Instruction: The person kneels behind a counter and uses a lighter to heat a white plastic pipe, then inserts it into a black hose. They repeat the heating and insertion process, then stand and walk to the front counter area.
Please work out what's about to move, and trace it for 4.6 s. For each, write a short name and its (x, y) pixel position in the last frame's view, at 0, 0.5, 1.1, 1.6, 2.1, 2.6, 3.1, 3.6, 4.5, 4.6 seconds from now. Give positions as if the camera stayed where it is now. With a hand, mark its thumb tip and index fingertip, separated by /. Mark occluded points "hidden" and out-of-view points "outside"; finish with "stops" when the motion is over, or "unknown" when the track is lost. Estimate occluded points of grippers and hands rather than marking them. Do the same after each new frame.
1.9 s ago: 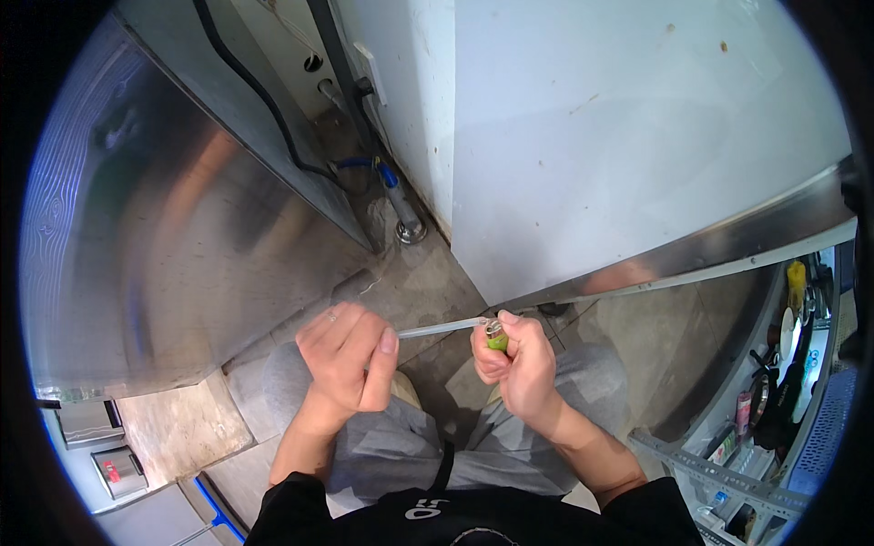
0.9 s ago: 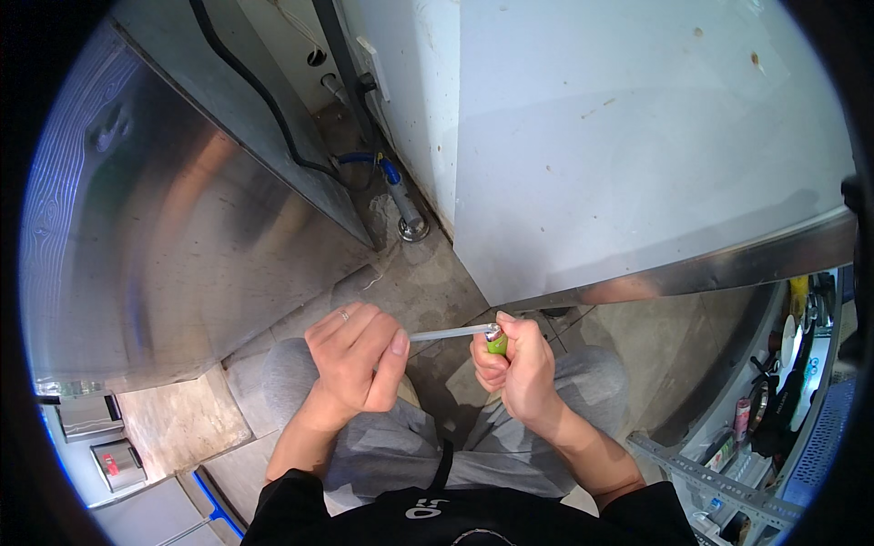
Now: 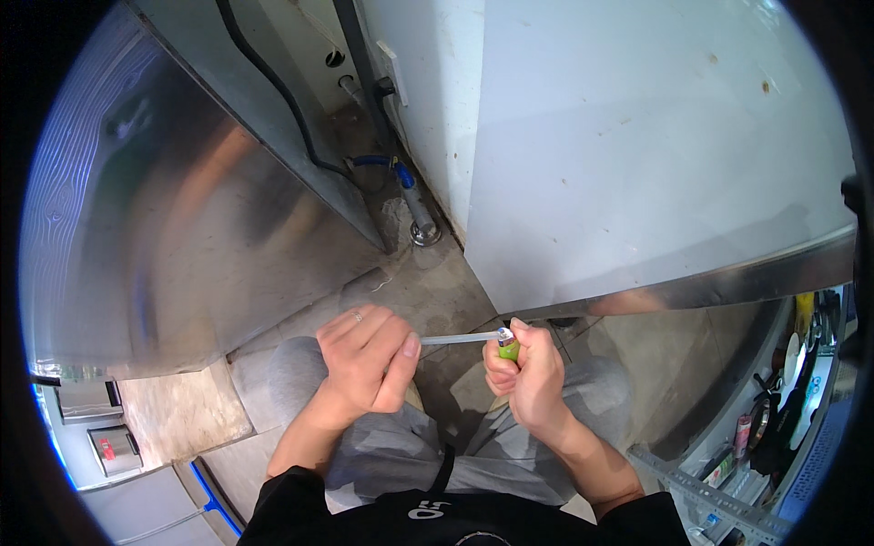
translucent white plastic stick: (436, 340) (435, 340) (433, 340) (434, 341) (434, 341) (434, 340) (432, 340) (441, 296) outside outside
left hand: (411, 341)/(399, 344) (409, 340)/(400, 343) (409, 341)/(398, 344) (410, 342)/(398, 345) (411, 342)/(400, 345) (411, 339)/(400, 344) (408, 342)/(397, 345) (444, 306)/(451, 308) outside outside
right hand: (515, 323)/(516, 367) (518, 320)/(515, 369) (516, 322)/(516, 369) (519, 322)/(517, 371) (518, 324)/(518, 371) (518, 324)/(516, 371) (538, 320)/(522, 378) (640, 365)/(630, 367) outside outside

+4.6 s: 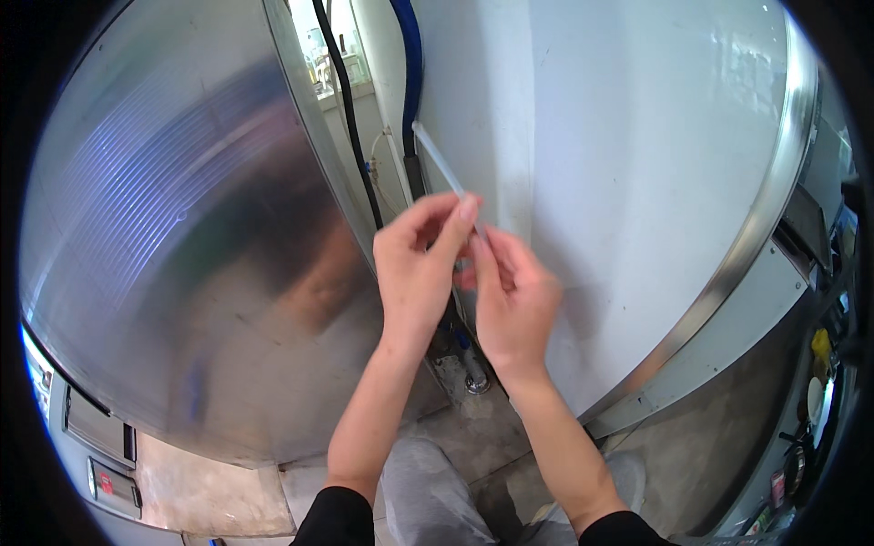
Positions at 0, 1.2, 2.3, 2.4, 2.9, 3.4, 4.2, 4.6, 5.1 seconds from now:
translucent white plastic stick: (460, 192) (438, 121) (435, 118) (435, 118) (435, 143) (494, 377) (530, 487) (538, 481) (551, 486)
left hand: (467, 212)/(470, 209) (386, 108)/(378, 85) (403, 105)/(404, 63) (404, 107)/(404, 65) (406, 110)/(406, 70) (408, 101)/(412, 67) (406, 97)/(413, 65) (411, 100)/(416, 66) (413, 105)/(411, 106)
right hand: (479, 247)/(475, 230) (437, 132)/(438, 137) (436, 129)/(440, 135) (437, 129)/(441, 134) (439, 159)/(442, 164) (496, 397)/(501, 388) (531, 495)/(536, 493) (538, 489)/(545, 486) (549, 493)/(554, 492)

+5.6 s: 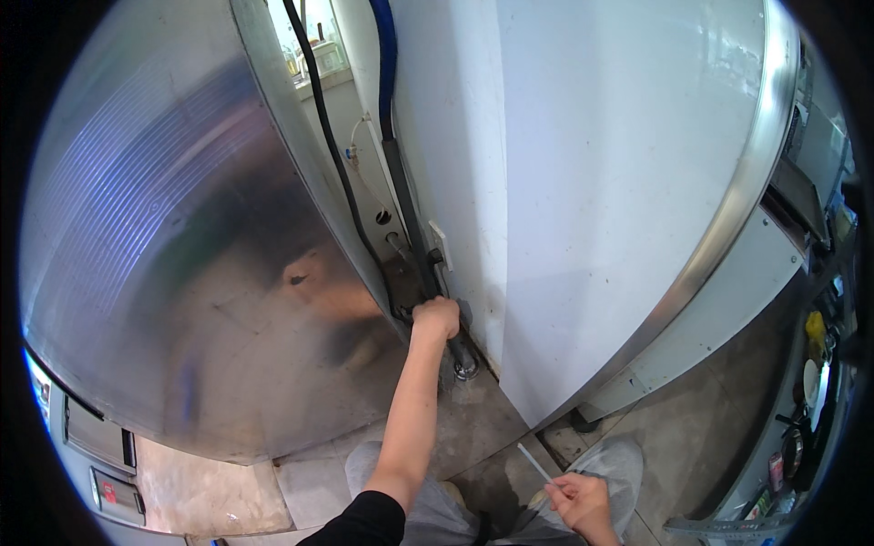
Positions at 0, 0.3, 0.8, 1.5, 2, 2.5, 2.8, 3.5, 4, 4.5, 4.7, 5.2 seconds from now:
translucent white plastic stick: (549, 479) (566, 491) (574, 491) (526, 463) (524, 460) (530, 458) stops
left hand: (444, 313)/(440, 300) (374, 102)/(367, 75) (387, 82)/(387, 46) (389, 73)/(396, 54) (376, 83)/(380, 53) (372, 81)/(376, 44) (374, 74)/(387, 50) (389, 58)/(391, 43) (391, 52)/(387, 36) (386, 51)/(387, 48) (378, 77)/(382, 36) (377, 82)/(384, 36)
right hand: (548, 490)/(553, 488) (578, 503)/(572, 501) (588, 504)/(576, 501) (538, 476)/(526, 473) (539, 473)/(525, 471) (542, 473)/(529, 469) stops

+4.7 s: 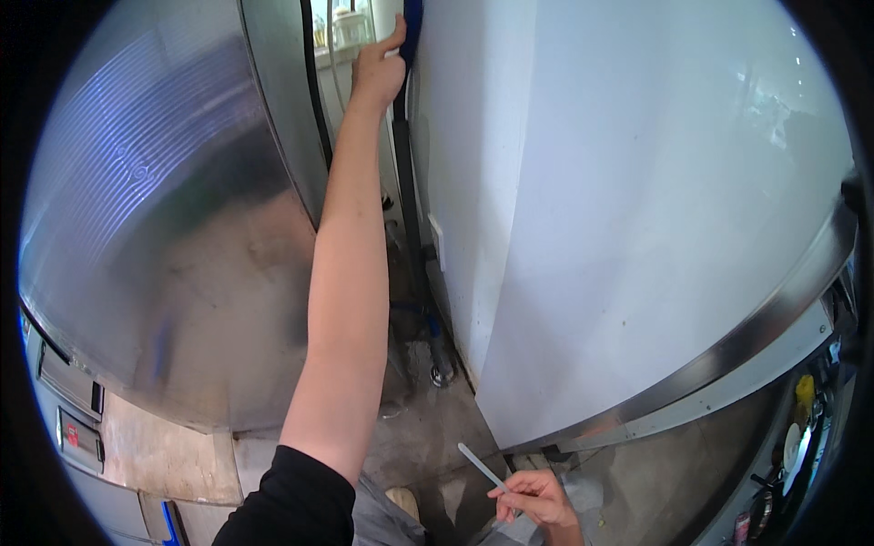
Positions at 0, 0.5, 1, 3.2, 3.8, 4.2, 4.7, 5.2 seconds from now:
translucent white plastic stick: (496, 479) (497, 483) (493, 482) (496, 474) (501, 472) (530, 479) (507, 476) (480, 479)
left hand: (394, 55)/(405, 15) (391, 61)/(407, 15) (390, 64)/(407, 17) (379, 80)/(378, 49) (383, 98)/(371, 77) (401, 369)/(382, 390) (451, 462)/(442, 467) (469, 463)/(481, 470)
right hand: (506, 498)/(491, 492) (505, 500)/(493, 496) (503, 501)/(491, 496) (505, 492)/(491, 487) (510, 492)/(495, 487) (532, 500)/(519, 495) (509, 492)/(495, 490) (480, 484)/(461, 489)

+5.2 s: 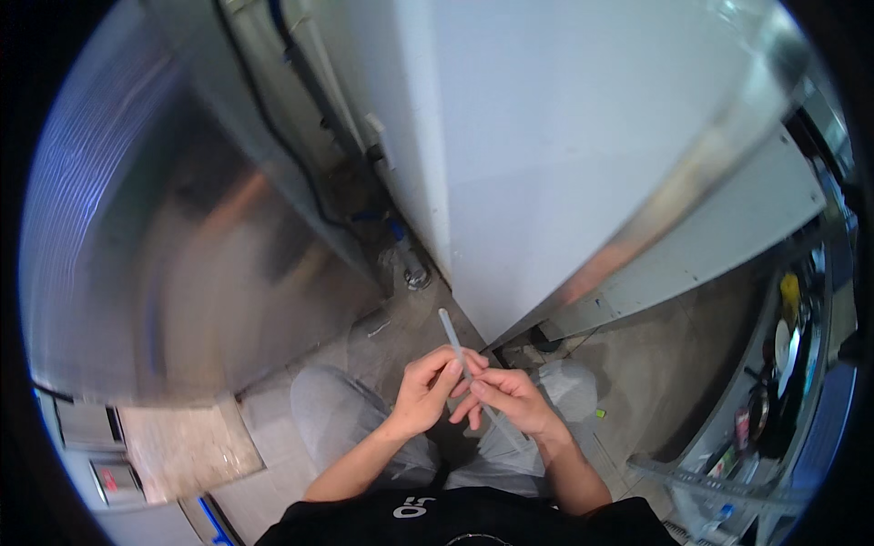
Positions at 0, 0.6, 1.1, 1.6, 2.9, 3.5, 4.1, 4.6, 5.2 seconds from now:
translucent white plastic stick: (471, 378) (364, 383) (386, 373) (502, 337) (492, 354) (493, 352) (493, 350) (502, 343) (516, 351)
left hand: (456, 362)/(470, 368) (362, 388)/(369, 388) (387, 379)/(389, 377) (495, 348)/(493, 335) outside outside outside outside (355, 43)/(356, 35)
right hand: (472, 383)/(456, 392) (586, 425)/(599, 425) (577, 397)/(579, 401) (502, 363)/(497, 347) (505, 373)/(500, 365) (506, 372)/(500, 364) (503, 369)/(497, 361) (511, 367)/(505, 359) (520, 374)/(511, 366)

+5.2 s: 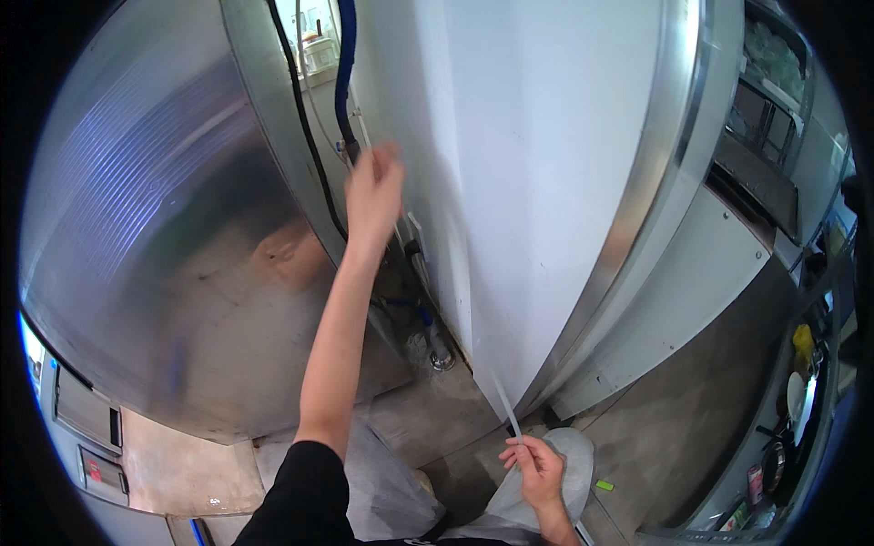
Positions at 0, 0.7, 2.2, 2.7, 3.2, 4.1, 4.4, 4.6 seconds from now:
translucent white plastic stick: (516, 429) (353, 437) (334, 391) (364, 418) (317, 419) (214, 477) (179, 494) (233, 430)
green lighter: (604, 486) (604, 486) (445, 416) (455, 407) (417, 402) (378, 400) (369, 400) (380, 398)
left hand: (395, 164)/(396, 154) (373, 447)/(382, 448) (326, 400)/(344, 414) (348, 418)/(357, 434) (310, 418)/(319, 439) outside (133, 478)/(133, 454) (209, 435)/(221, 418)
right hand: (518, 449)/(511, 442) (642, 468)/(641, 464) (438, 418)/(444, 413) (449, 414)/(452, 425) (401, 421)/(404, 404) (399, 408)/(395, 395) (373, 411)/(377, 408) (369, 421)/(394, 411)

